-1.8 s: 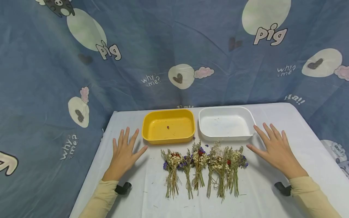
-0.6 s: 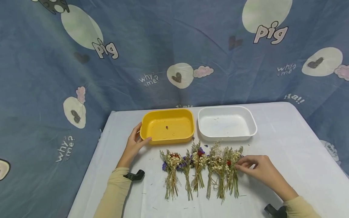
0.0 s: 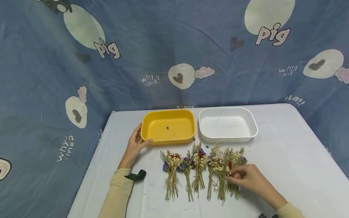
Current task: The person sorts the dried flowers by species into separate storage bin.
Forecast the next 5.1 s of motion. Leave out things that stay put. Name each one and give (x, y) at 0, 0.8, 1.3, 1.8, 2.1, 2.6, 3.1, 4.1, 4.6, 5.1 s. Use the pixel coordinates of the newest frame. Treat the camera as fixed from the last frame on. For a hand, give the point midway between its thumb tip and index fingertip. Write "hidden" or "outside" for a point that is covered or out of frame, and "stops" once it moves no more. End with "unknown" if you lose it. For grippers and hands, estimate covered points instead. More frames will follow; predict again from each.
red and white dried flower bunch: (222, 174) (221, 174) (222, 174) (222, 176) (220, 178) (220, 175) (216, 170) (202, 152) (197, 140) (190, 130)
right hand: (221, 176) (217, 176) (220, 179) (219, 180) (218, 179) (219, 176) (214, 171) (201, 152) (195, 140) (187, 130)

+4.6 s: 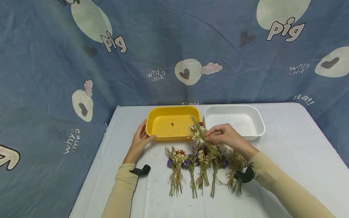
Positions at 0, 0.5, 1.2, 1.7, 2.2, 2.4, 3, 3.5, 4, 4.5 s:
red and white dried flower bunch: (203, 137) (195, 127) (181, 119) (178, 118) (177, 120) stops
right hand: (200, 137) (193, 127) (179, 119) (175, 118) (174, 120) (174, 121) (174, 123) (173, 122) (171, 119) (177, 118)

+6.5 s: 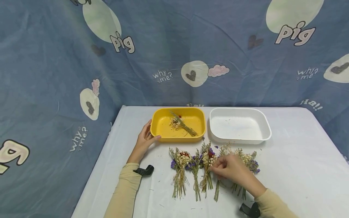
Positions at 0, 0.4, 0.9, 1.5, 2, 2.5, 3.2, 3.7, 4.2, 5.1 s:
red and white dried flower bunch: (207, 167) (208, 167) (208, 167) (210, 166) (211, 167) (211, 170) (206, 171) (207, 166) (207, 161) (204, 143)
right hand: (206, 170) (202, 175) (201, 174) (203, 174) (205, 174) (207, 175) (202, 177) (204, 172) (205, 164) (201, 145)

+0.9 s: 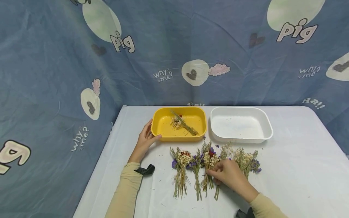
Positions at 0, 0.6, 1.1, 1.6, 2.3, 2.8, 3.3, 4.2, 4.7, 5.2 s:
red and white dried flower bunch: (209, 167) (211, 166) (212, 166) (212, 169) (207, 170) (208, 166) (208, 160) (205, 142) (201, 132) (196, 122)
right hand: (202, 173) (204, 173) (206, 173) (208, 175) (203, 176) (205, 171) (206, 163) (202, 144) (198, 134) (192, 125)

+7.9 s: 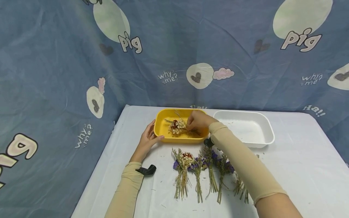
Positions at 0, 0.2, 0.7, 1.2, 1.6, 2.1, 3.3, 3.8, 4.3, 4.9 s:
right hand: (184, 129) (183, 131) (180, 131) (181, 130) (184, 138) (187, 155) (179, 178) (178, 177) (178, 175) (181, 172)

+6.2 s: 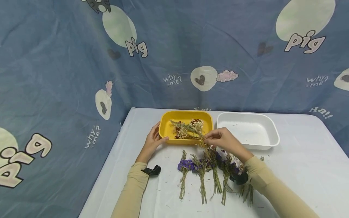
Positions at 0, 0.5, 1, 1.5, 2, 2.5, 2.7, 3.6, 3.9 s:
red and white dried flower bunch: (201, 135) (200, 125) (196, 122) (193, 121) (189, 127) stops
right hand: (199, 140) (198, 128) (196, 124) (193, 122) (189, 126) (187, 126) (187, 128) (191, 117) (200, 112)

